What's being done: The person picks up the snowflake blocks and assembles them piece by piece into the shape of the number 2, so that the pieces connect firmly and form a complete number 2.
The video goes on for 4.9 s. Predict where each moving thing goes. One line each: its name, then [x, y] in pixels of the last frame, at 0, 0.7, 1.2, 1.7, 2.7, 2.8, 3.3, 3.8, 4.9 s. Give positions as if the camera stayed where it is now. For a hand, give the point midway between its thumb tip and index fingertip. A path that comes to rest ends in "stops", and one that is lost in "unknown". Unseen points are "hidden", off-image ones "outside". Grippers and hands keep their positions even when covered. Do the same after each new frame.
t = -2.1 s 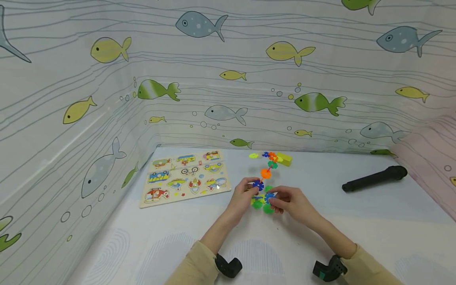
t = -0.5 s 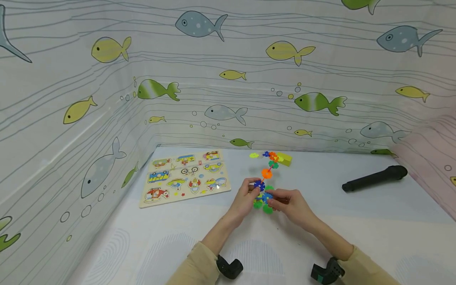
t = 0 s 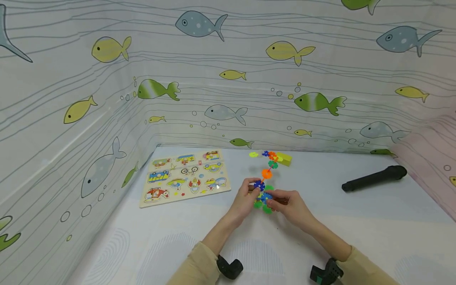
green snowflake block: [269, 188] [269, 188] [269, 188] [268, 189] [276, 197] [277, 197] [276, 196] [272, 196] [269, 195]
yellow snowflake block: hidden hidden [271, 200] [271, 200] [277, 209] stops
right hand: [262, 199] [262, 197] [271, 183] [266, 187] [271, 197] [272, 198] [271, 198] [268, 200] [266, 197]

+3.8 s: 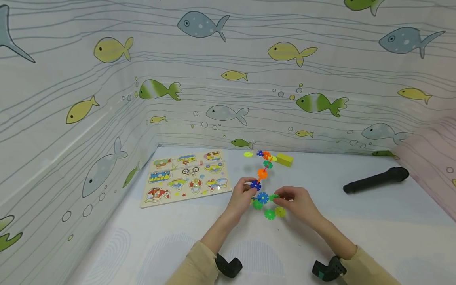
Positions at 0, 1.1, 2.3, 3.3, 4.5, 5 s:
multicolored snowflake block assembly: [262, 173] [261, 173] [266, 176] [262, 173] [254, 168] [257, 170]
light blue snowflake block: [263, 198] [262, 196] [263, 199] [261, 198] [256, 191] [258, 193]
green snowflake block: [274, 197] [270, 196] [271, 200] [269, 198] [265, 189] [267, 192]
yellow snowflake block: hidden hidden hidden hidden [264, 199] [271, 206]
green snowflake block: [257, 204] [257, 204] [257, 204] [257, 204] [257, 204] [264, 211]
left hand: [252, 185] [251, 184] [254, 186] [252, 184] [244, 178] [247, 180]
right hand: [269, 201] [267, 198] [268, 200] [265, 199] [255, 202] [260, 211]

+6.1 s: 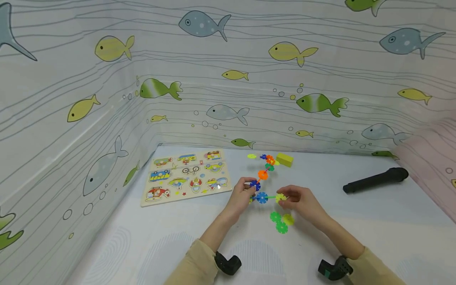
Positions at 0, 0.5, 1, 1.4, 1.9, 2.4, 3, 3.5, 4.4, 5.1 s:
right hand: [274, 198] [275, 196] [275, 195] [275, 195] [276, 195] [275, 195] [274, 198] [272, 197] [273, 199] [269, 218]

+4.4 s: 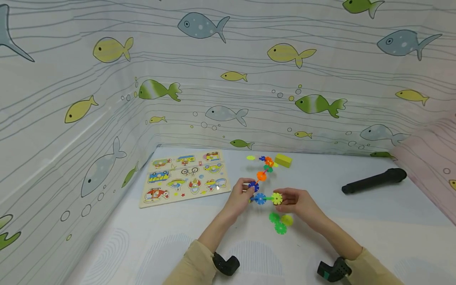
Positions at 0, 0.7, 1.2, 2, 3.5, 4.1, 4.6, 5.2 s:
green snowflake block: [274, 218] [275, 219] [278, 217] [286, 196] [285, 196] stops
right hand: [271, 199] [268, 219] [271, 219] [280, 202] [279, 199] stops

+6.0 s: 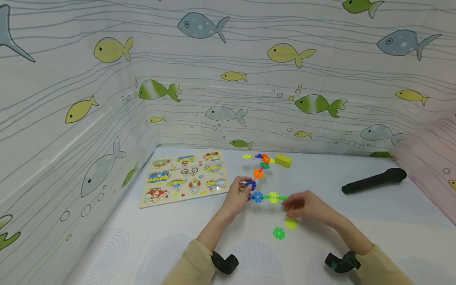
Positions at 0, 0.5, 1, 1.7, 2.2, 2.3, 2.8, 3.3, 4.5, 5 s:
yellow snowflake block: [291, 224] [291, 224] [290, 223] [290, 196] stops
right hand: [281, 211] [283, 220] [284, 223] [285, 197] stops

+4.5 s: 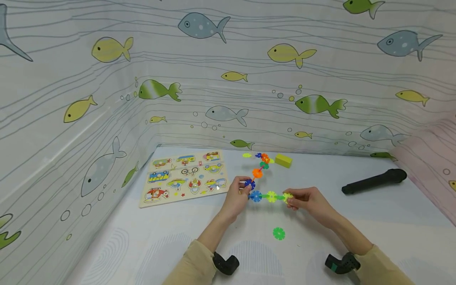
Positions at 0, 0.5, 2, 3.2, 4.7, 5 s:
green snowflake block: [279, 234] [279, 234] [280, 234] [292, 203] [293, 195] [291, 197]
right hand: [283, 198] [283, 196] [277, 236] [289, 207] [288, 200] [287, 200]

